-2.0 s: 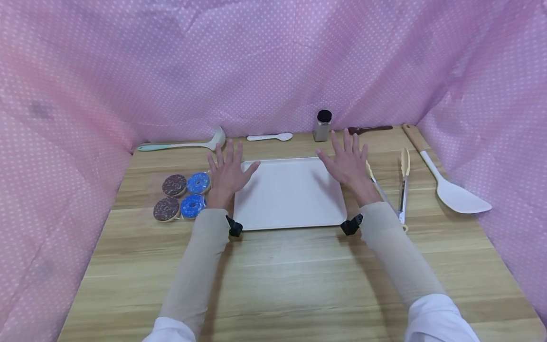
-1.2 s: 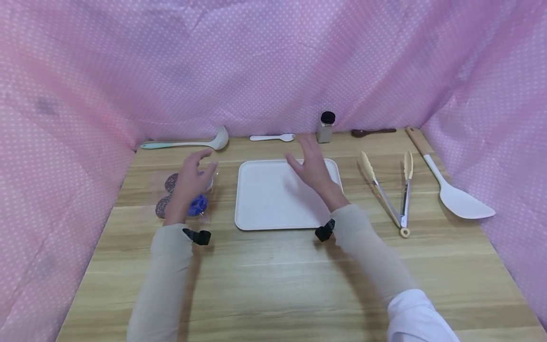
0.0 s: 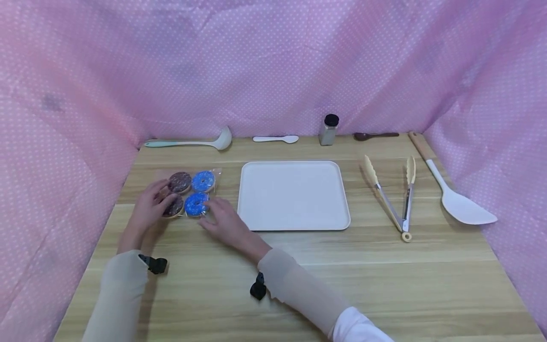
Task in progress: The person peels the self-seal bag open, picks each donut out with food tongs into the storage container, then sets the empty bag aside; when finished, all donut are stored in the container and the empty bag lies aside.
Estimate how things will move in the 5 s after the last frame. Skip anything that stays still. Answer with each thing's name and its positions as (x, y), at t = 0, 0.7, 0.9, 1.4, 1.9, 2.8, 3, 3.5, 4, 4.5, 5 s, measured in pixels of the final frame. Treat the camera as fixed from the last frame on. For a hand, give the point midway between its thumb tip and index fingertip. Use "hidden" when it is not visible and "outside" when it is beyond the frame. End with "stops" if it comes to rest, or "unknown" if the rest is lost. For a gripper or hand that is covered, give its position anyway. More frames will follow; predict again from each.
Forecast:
right hand: (196, 214) (199, 218) (201, 217) (209, 212) (199, 205) (206, 201) (202, 196) (211, 194) (209, 189) (213, 187) (215, 186)

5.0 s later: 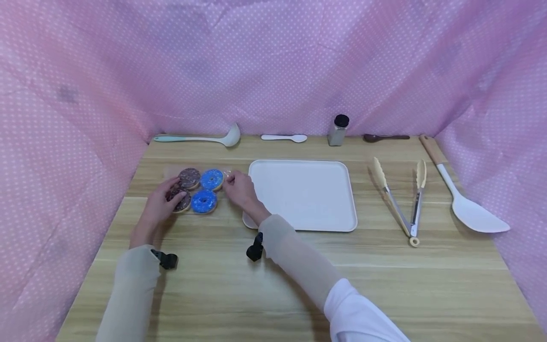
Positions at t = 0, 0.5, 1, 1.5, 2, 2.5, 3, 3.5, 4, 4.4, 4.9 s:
right hand: (222, 183) (225, 178) (233, 177) (236, 176) (239, 178) (246, 182) (230, 195) (224, 201) stops

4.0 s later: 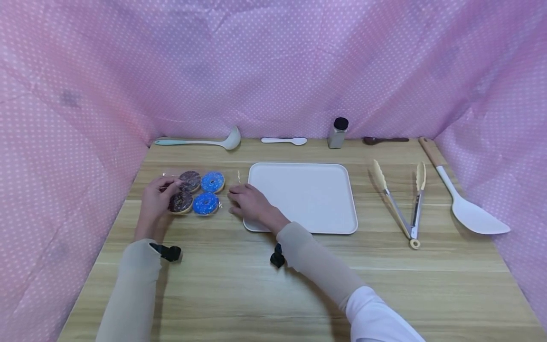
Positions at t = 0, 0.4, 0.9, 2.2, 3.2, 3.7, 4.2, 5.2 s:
cream-tipped metal food tongs: (405, 204) (405, 204) (405, 204) (405, 204) (405, 204) (407, 204) (406, 203) (318, 183)
right hand: (225, 204) (224, 204) (224, 202) (311, 167) (402, 189) (406, 198) (408, 197) (316, 181)

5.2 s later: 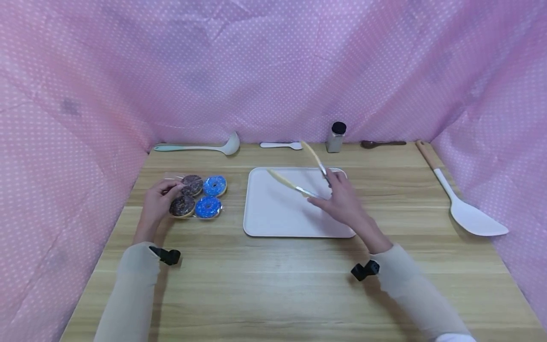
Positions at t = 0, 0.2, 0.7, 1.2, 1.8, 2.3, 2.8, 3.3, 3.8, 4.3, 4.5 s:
light blue sprinkled donut: (215, 186) (215, 186) (215, 186) (215, 186) (215, 186) (215, 186) (217, 187) (221, 188) (225, 188) (229, 189) (236, 189)
cream-tipped metal food tongs: (317, 186) (301, 191) (276, 196) (259, 198) (256, 196) (255, 194) (256, 195) (261, 197) (265, 199) (271, 201) (278, 203)
right hand: (315, 185) (299, 190) (273, 197) (258, 199) (255, 197) (253, 196) (255, 196) (261, 199) (265, 201) (271, 203) (279, 204)

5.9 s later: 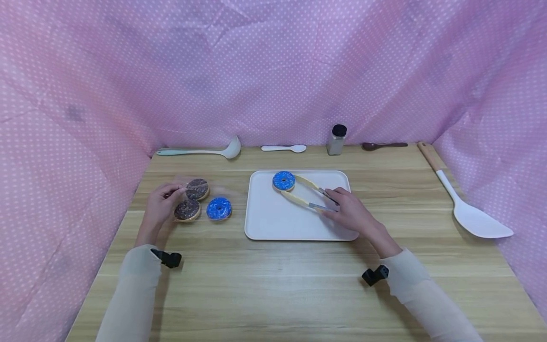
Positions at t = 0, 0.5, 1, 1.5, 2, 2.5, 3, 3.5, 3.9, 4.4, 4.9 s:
deep blue sprinkled donut: (219, 209) (219, 209) (219, 209) (219, 209) (219, 209) (221, 207) (232, 200) (261, 187) (289, 176) (310, 179) (311, 181)
cream-tipped metal food tongs: (320, 201) (312, 199) (281, 207) (268, 207) (262, 208) (263, 208) (276, 205) (305, 199) (330, 193) (348, 196) (349, 197)
right hand: (323, 202) (312, 200) (279, 208) (267, 210) (261, 210) (262, 211) (276, 206) (306, 200) (335, 195) (353, 199) (354, 199)

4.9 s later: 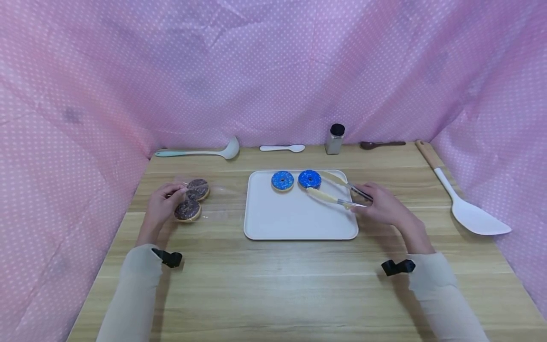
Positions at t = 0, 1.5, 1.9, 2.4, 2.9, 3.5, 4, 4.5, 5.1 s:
chocolate sprinkled donut: (197, 190) (197, 190) (197, 190) (197, 190) (197, 190) (197, 190) (197, 188) (201, 187) (212, 192)
cream-tipped metal food tongs: (347, 196) (257, 200) (249, 200) (237, 199) (235, 199) (234, 194) (235, 194) (241, 195) (254, 201)
right hand: (353, 198) (259, 202) (249, 203) (237, 202) (236, 203) (233, 196) (234, 197) (240, 196) (255, 204)

